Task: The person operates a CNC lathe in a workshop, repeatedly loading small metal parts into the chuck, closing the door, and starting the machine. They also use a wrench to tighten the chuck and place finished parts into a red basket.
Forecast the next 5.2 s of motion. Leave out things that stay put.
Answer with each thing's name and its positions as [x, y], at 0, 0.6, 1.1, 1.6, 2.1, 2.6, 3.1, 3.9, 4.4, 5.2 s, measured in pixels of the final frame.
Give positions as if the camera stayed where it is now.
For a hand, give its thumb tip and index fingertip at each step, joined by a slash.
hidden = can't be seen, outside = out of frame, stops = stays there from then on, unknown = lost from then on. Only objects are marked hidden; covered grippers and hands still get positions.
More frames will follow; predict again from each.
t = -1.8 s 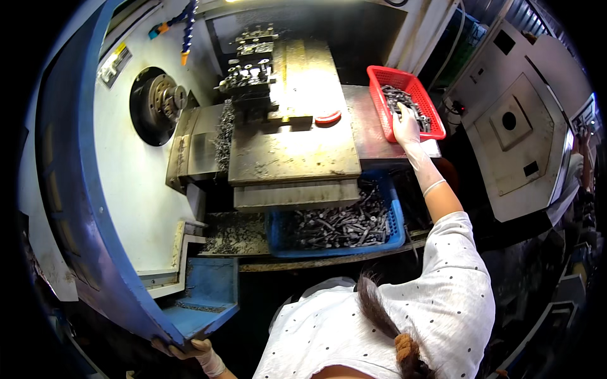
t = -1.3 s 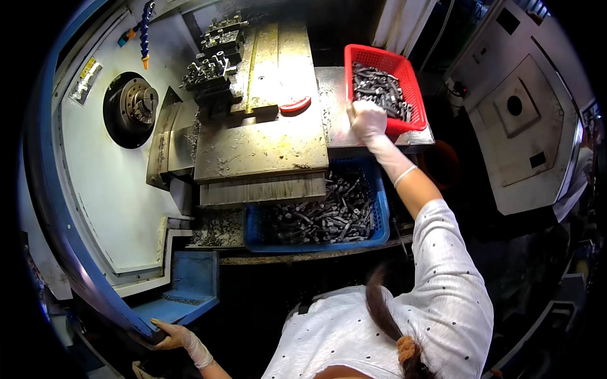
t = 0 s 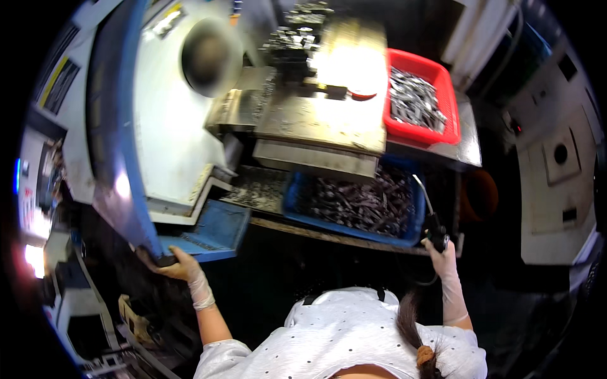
black and green air blow gun: [434, 229] [215, 108] [222, 97] [215, 102] [235, 115] hidden hidden hidden hidden hidden
dark elongated metal blank: hidden hidden hidden hidden hidden hidden [384, 200] [239, 58] [235, 54] hidden
left hand: [168, 247]/[142, 253] [179, 247]/[155, 252] [184, 245]/[161, 249] [179, 247]/[157, 251] [176, 243]/[153, 246] [166, 242]/[139, 249] [169, 243]/[140, 249] [182, 254]/[157, 258] [183, 259]/[159, 262] [133, 264]/[116, 263]
right hand: [425, 243]/[426, 230] [223, 103]/[223, 104] [238, 91]/[239, 92] [219, 97]/[218, 101] [254, 104]/[252, 114] [416, 205]/[423, 198] [390, 208]/[387, 206] [236, 69]/[245, 60] [226, 69]/[236, 58] [227, 58]/[238, 48]

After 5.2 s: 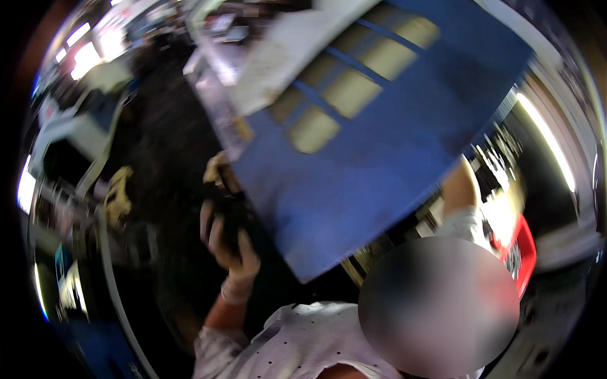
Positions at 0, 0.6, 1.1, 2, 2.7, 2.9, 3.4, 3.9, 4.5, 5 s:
left hand: [238, 233]/[214, 213] [213, 24]/[220, 8] [266, 51]/[237, 26] [231, 331]/[223, 328] [141, 211]/[139, 206] [127, 188]/[126, 187] [149, 232]/[151, 240] [153, 72]/[153, 72] [178, 30]/[174, 25] [183, 28]/[181, 24]
right hand: [435, 114]/[444, 113] [443, 117]/[451, 115] [437, 105]/[446, 101] [365, 330]/[362, 326] [243, 183]/[253, 182] [221, 165]/[230, 165] [214, 106]/[220, 108] [204, 78]/[207, 80] [201, 19]/[203, 19] [243, 5]/[242, 7]

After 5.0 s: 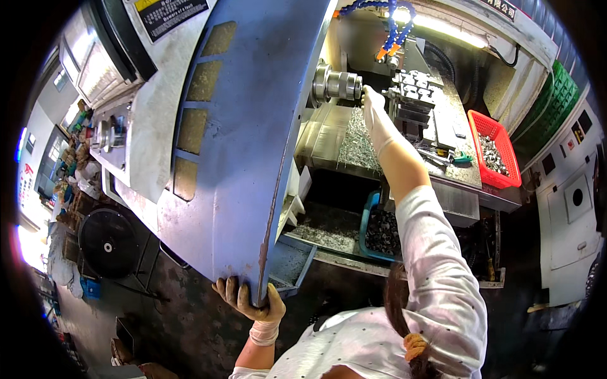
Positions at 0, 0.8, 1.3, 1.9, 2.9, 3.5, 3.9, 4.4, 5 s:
small shiny machined metal part: [363, 90] [360, 88] [358, 89] [497, 139] hidden hidden hidden hidden hidden
black and green air blow gun: hidden hidden hidden hidden [410, 168] [364, 113] [360, 117] [407, 155] hidden
left hand: [264, 287]/[240, 285] [255, 289]/[233, 287] [251, 290]/[227, 288] [244, 281]/[219, 281] [242, 279]/[216, 281] [252, 278]/[231, 279] [249, 277]/[226, 278] [245, 279]/[217, 280] [240, 278]/[206, 284]
right hand: [361, 85]/[360, 93] [360, 84]/[358, 89] [358, 85]/[356, 91] [492, 136]/[494, 136] [427, 157]/[405, 162] [367, 106]/[351, 116] [368, 104]/[356, 114] [429, 136]/[411, 141] [423, 238]/[425, 232]

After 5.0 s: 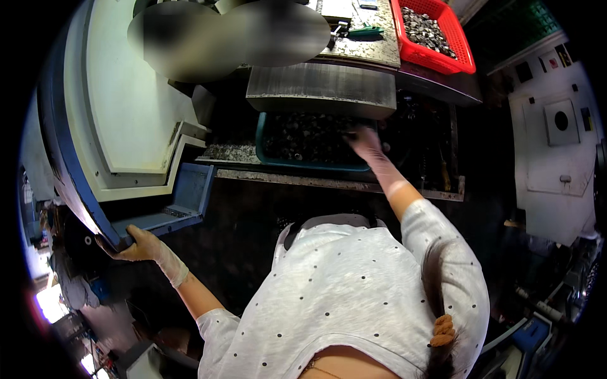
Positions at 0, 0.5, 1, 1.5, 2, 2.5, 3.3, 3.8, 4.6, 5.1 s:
small short metal blank: hidden [312, 135] outside outside hidden hidden hidden hidden hidden hidden
left hand: [124, 226]/[100, 241] [127, 231]/[101, 246] [130, 231]/[105, 244] [133, 235]/[109, 244] unknown
right hand: [349, 136]/[352, 129] [302, 137]/[303, 136] outside outside outside outside [234, 217]/[237, 221] [219, 281]/[225, 280] outside outside

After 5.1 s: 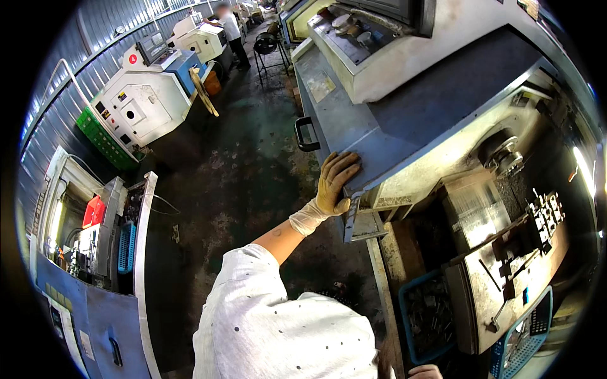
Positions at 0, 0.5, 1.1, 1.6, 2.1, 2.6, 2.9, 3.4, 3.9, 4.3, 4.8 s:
L-shaped hex wrench: [489, 275] [489, 275] [490, 274] [490, 274] [485, 268] [488, 270] [489, 265] [511, 248] [506, 187] [504, 179] [502, 176]
left hand: [352, 198]/[355, 163] [347, 197]/[347, 158] [336, 205]/[329, 170] [329, 201]/[316, 165] [346, 179]/[329, 152] [399, 248]/[403, 229] [471, 266]/[487, 255] [496, 250]/[498, 250] [493, 178]/[496, 164] [513, 157]/[517, 148] [513, 157]/[515, 158]

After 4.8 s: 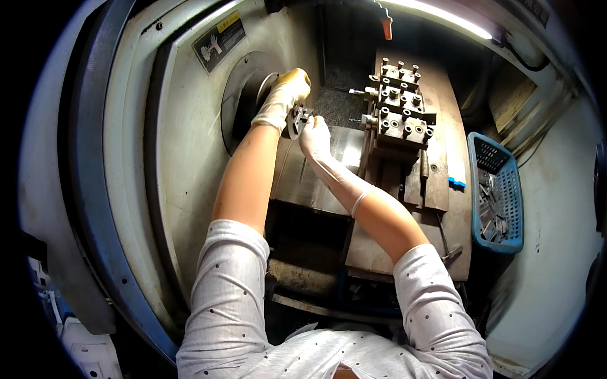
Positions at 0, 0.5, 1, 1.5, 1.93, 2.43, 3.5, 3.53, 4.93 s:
L-shaped hex wrench: [307, 122] [310, 133] [316, 139] [314, 134] [313, 131] [317, 123] [312, 136] [314, 135] [330, 169]
left hand: [302, 87]/[305, 84] [295, 92]/[292, 79] [303, 85]/[304, 77] [304, 87]/[310, 82] [300, 86]/[302, 81] [301, 90]/[303, 82] [290, 100]/[289, 85] [289, 108]/[287, 91] [293, 118]/[299, 124]
right hand: [308, 116]/[309, 122] [297, 148]/[298, 148] [306, 158]/[311, 149] [308, 150]/[315, 148] [316, 128]/[311, 136] [319, 122]/[316, 122] [305, 139]/[305, 151] [307, 137]/[309, 149] [339, 144]/[327, 146]

